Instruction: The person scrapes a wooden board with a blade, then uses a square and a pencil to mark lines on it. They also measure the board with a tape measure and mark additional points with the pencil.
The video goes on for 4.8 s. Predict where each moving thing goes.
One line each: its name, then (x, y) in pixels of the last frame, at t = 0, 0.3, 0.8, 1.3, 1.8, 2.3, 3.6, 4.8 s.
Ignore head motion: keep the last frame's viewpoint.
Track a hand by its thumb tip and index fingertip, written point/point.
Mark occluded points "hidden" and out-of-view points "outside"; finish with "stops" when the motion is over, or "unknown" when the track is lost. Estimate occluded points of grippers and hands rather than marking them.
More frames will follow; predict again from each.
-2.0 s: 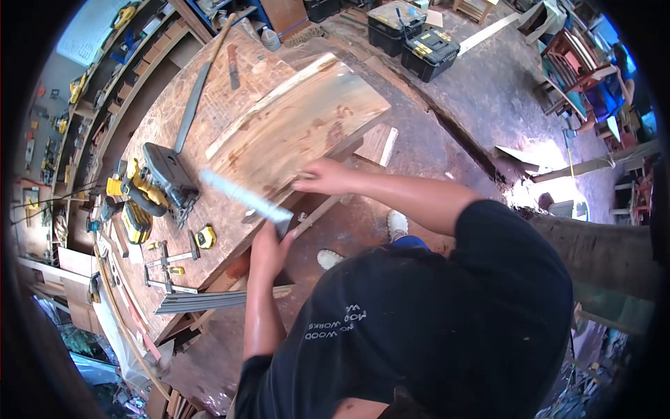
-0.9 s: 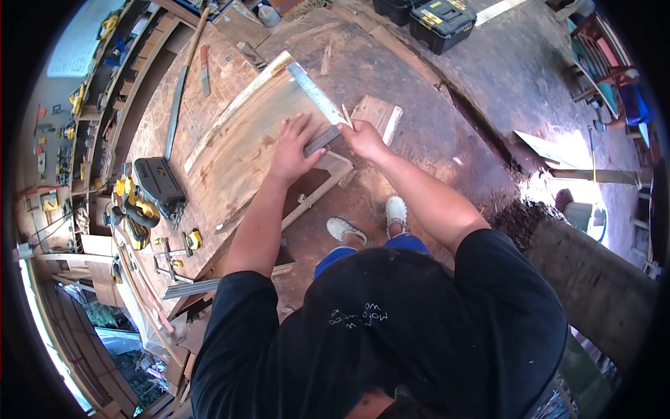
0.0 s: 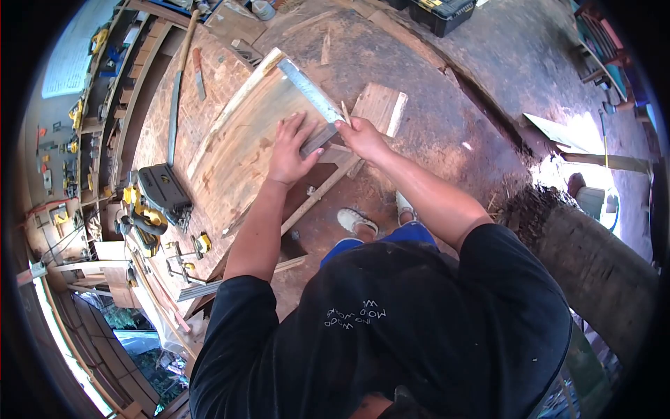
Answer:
steel try square with dark handle: (315, 95) (315, 96) (314, 95) (308, 101) (307, 102) (300, 112) (306, 108) (312, 99)
wooden pencil: (347, 114) (347, 115) (346, 115) (341, 123) (339, 129) (337, 136) (338, 134) hidden
right hand: (336, 123)/(333, 131) (337, 124)/(332, 132) (336, 123)/(334, 133) (331, 127)/(330, 132) (329, 130)/(330, 134) (331, 135)/(334, 139) (328, 138)/(331, 148) unknown

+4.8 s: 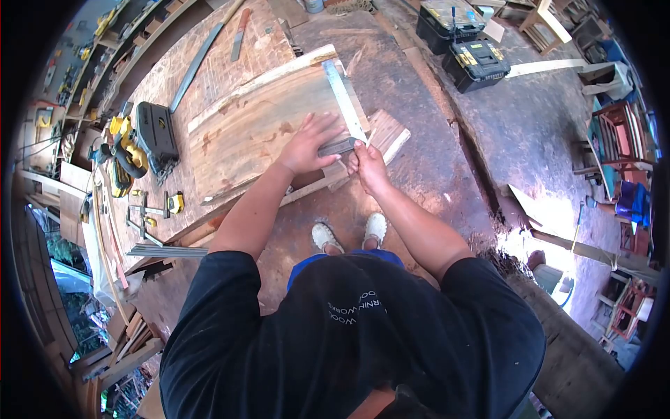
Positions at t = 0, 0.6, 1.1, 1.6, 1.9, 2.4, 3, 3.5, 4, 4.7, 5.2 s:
steel try square with dark handle: (347, 106) (347, 106) (350, 107) (313, 111) (229, 123) (217, 103) (217, 103) (218, 102) (182, 171) (199, 180) (201, 182)
wooden pencil: hidden (370, 136) (355, 139) (337, 143) (235, 130) (181, 204) (253, 171) (275, 125) (271, 123) stops
yellow and black tape measure: (175, 203) (175, 203) (175, 203) (175, 203) (177, 199) (186, 209) (261, 179) (277, 131) (272, 133) stops
left hand: (335, 157)/(344, 128) (335, 157)/(344, 127) (338, 157)/(344, 128) (213, 181)/(204, 172) (181, 201)/(172, 192) (177, 207)/(185, 195) (191, 196)/(196, 203) (217, 119)/(204, 114) (173, 212)/(177, 205) (206, 210)/(207, 206) (204, 208)/(204, 200)

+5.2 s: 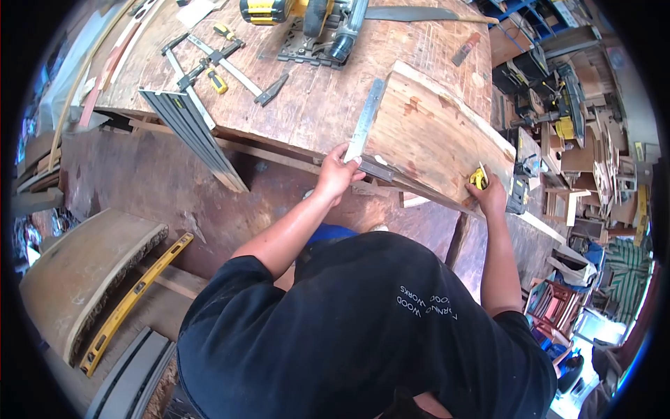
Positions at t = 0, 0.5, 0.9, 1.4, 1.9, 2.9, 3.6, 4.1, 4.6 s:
steel try square with dark handle: (363, 125) (366, 122) (367, 122) (365, 122) (364, 123) (365, 121) (329, 98) stops
wooden pencil: (484, 172) (484, 170) (484, 170) (483, 170) (484, 171) (484, 172) (477, 169) (417, 169) (494, 213)
yellow and black tape measure: (478, 179) (479, 175) (479, 174) (480, 175) (481, 175) (480, 169) (474, 170) (438, 189) (510, 231)
left hand: (358, 159)/(353, 146) (359, 158)/(354, 142) (363, 161)/(358, 136) (364, 167)/(359, 135) (366, 167)/(359, 135) (365, 166)/(351, 133) (308, 126)/(308, 105) (400, 166)/(398, 159) (357, 144)/(348, 151)
right hand: (468, 186)/(487, 166) (469, 183)/(488, 166) (468, 183)/(487, 165) (468, 182)/(487, 166) (469, 182)/(487, 166) (470, 181)/(488, 164) (457, 180)/(473, 164) (412, 201)/(416, 166) (490, 235)/(488, 213)

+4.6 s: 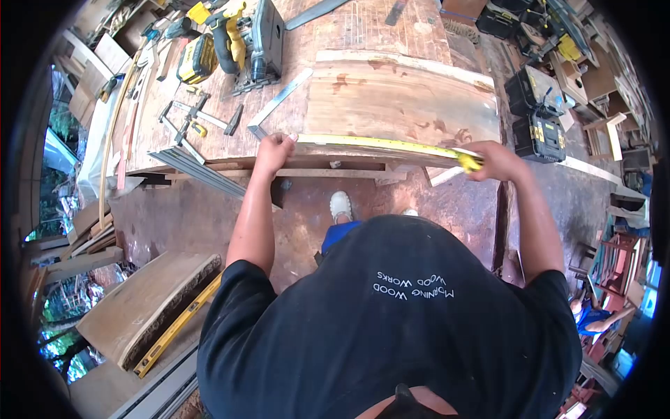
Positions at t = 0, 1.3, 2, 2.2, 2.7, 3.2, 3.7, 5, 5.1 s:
wooden pencil: (467, 152) (516, 166) (520, 166) (517, 165) (521, 167) (523, 163) (526, 162) (521, 151) (529, 130)
yellow and black tape measure: (470, 162) (521, 174) stops
left hand: (295, 136)/(292, 145) (446, 177)/(450, 155) (501, 214)/(496, 198) (503, 178)/(500, 181) (502, 167)/(503, 172) stops
right hand: (471, 180)/(462, 154) (523, 188)/(513, 174) (527, 185)/(517, 173) (528, 184)/(521, 175) (529, 181)/(519, 174) (530, 178)/(525, 174) (532, 178)/(524, 172) (522, 163)/(519, 162) (522, 143)/(515, 150)

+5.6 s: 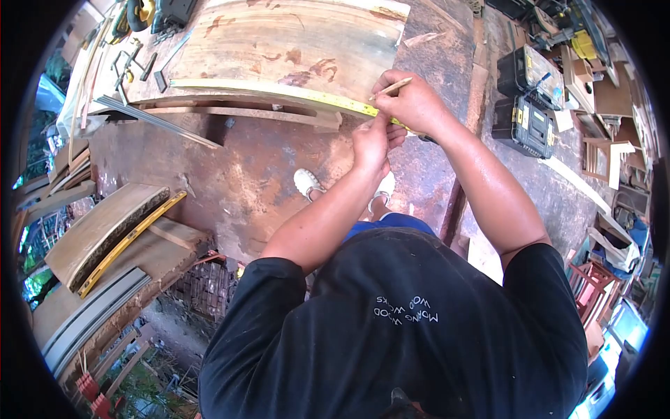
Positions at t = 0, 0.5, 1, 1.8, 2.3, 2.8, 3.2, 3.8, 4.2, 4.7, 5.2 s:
steel try square with dark handle: (173, 54) (173, 54) (173, 54) (173, 54) (173, 54) (173, 54) (167, 56) (115, 87) (356, 89) (366, 78) (368, 73)
wooden pencil: (390, 88) (386, 92) (387, 91) (387, 90) (427, 130) (217, 98) (204, 100) (190, 102) (334, 147) (366, 139) (367, 135)
yellow and black tape measure: (420, 133) (424, 137) (424, 136) (424, 136) (417, 140) (210, 111) (193, 75) (181, 49) stops
left hand: (383, 110)/(396, 119) (381, 107)/(397, 120) (383, 109)/(397, 120) (383, 109)/(396, 120) (373, 121)/(382, 129) (172, 112)/(189, 107) (158, 98)/(162, 79) (95, 129)/(98, 125) (279, 115)/(283, 109) (324, 131)/(338, 112) (318, 117)/(353, 100)
right hand: (380, 100)/(381, 96) (375, 102)/(377, 101) (375, 101)/(379, 100) (376, 100)/(380, 99) (404, 141)/(406, 133) (193, 111)/(210, 104) (166, 65)/(169, 52) (169, 106)/(176, 96) (313, 122)/(309, 121) (349, 118)/(345, 122) (347, 112)/(343, 113)

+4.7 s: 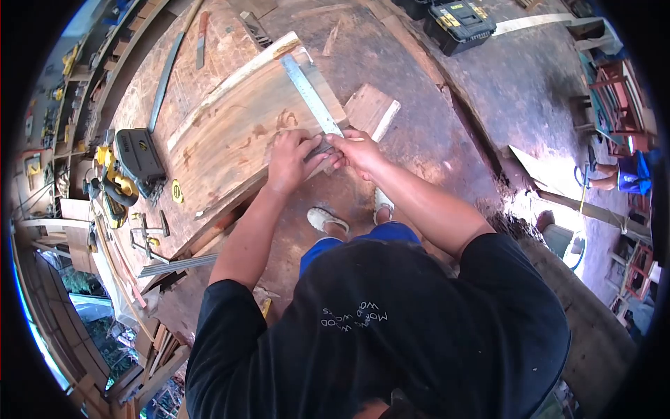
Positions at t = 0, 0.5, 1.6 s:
left hand: (322, 160)/(318, 139) (309, 154)/(319, 122) (310, 153)/(319, 123)

